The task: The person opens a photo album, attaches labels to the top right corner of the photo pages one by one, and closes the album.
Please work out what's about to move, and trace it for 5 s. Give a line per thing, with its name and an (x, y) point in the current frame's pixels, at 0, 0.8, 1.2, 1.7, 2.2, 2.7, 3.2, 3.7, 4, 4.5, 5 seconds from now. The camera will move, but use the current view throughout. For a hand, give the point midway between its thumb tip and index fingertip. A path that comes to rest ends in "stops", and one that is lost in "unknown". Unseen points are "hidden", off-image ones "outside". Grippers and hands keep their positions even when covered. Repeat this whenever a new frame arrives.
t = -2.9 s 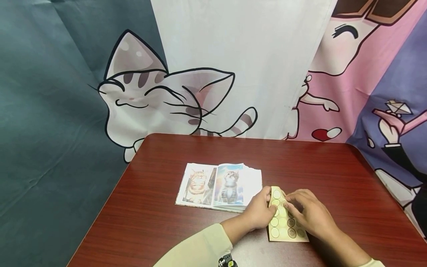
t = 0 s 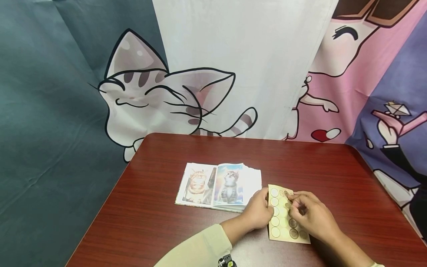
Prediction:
round gold sticker: (288, 204) (289, 204) (288, 203) (285, 200) (284, 198) (282, 197) (278, 195) (272, 190) (267, 186) (262, 182) (256, 179)
left hand: (272, 200) (273, 201) (274, 203) (269, 204) (247, 200) (232, 203) (229, 212) (229, 216) unknown
right hand: (296, 211) (296, 210) (295, 209) (290, 202) (290, 201) (288, 200) (284, 199) (278, 194) (272, 188) (266, 184) (260, 180)

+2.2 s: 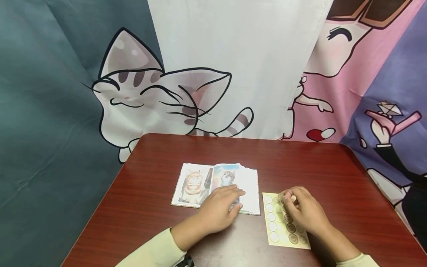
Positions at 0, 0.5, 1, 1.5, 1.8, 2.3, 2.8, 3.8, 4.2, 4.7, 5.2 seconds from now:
round gold sticker: (280, 197) (278, 196) (275, 194) (268, 190) (264, 186) (258, 182) (252, 179) (243, 176) (240, 174) (236, 173) (234, 172)
left hand: (243, 200) (228, 204) (225, 213) (225, 216) unknown
right hand: (286, 201) (284, 200) (281, 199) (274, 194) (269, 188) (263, 184) (257, 180) (247, 176) (244, 175) (240, 174) (238, 173)

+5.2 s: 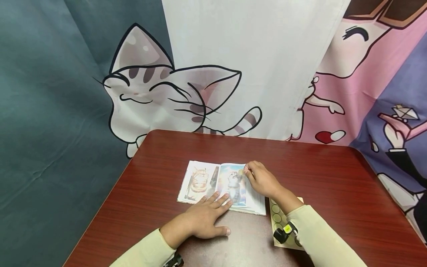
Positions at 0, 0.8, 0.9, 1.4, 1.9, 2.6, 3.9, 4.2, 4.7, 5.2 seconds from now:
round gold sticker: (241, 171) (237, 170) (237, 170) (234, 168) (232, 168) (228, 167) (223, 166) (222, 166) stops
right hand: (245, 173) (241, 171) (240, 170) (237, 169) (235, 168) (231, 167) (225, 167) (224, 167) (223, 165) (221, 165)

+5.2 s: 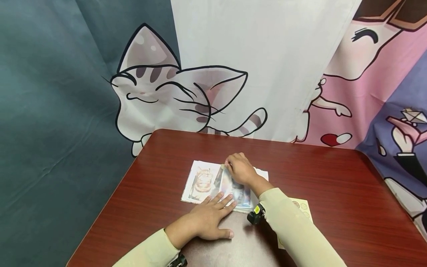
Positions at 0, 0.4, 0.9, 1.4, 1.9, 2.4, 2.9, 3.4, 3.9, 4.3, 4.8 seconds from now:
right hand: (226, 165) (225, 165) (224, 165) (223, 166) (223, 165) (223, 166) (224, 166) (222, 169) (225, 168) (235, 169) (247, 174)

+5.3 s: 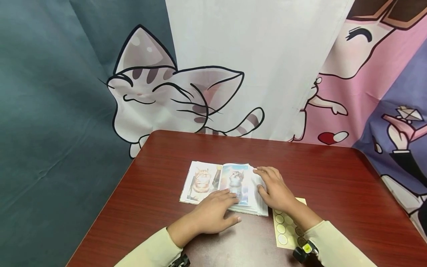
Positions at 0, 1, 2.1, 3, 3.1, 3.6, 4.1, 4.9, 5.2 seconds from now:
left hand: (240, 210) (258, 210) (273, 213) (279, 213) (280, 213) (280, 211) (282, 212) (279, 202) (279, 202)
right hand: (256, 179) (278, 188) (287, 197) (293, 204) stops

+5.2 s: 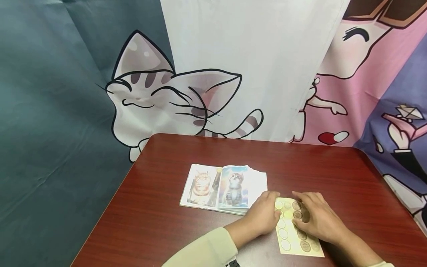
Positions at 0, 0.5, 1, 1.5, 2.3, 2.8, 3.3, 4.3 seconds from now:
round gold sticker: hidden hidden hidden (287, 205) (287, 207) (289, 207) (292, 208) (295, 209)
right hand: (294, 209) (293, 208) (292, 208) (291, 208) (292, 209) (294, 212) (297, 216) (301, 216)

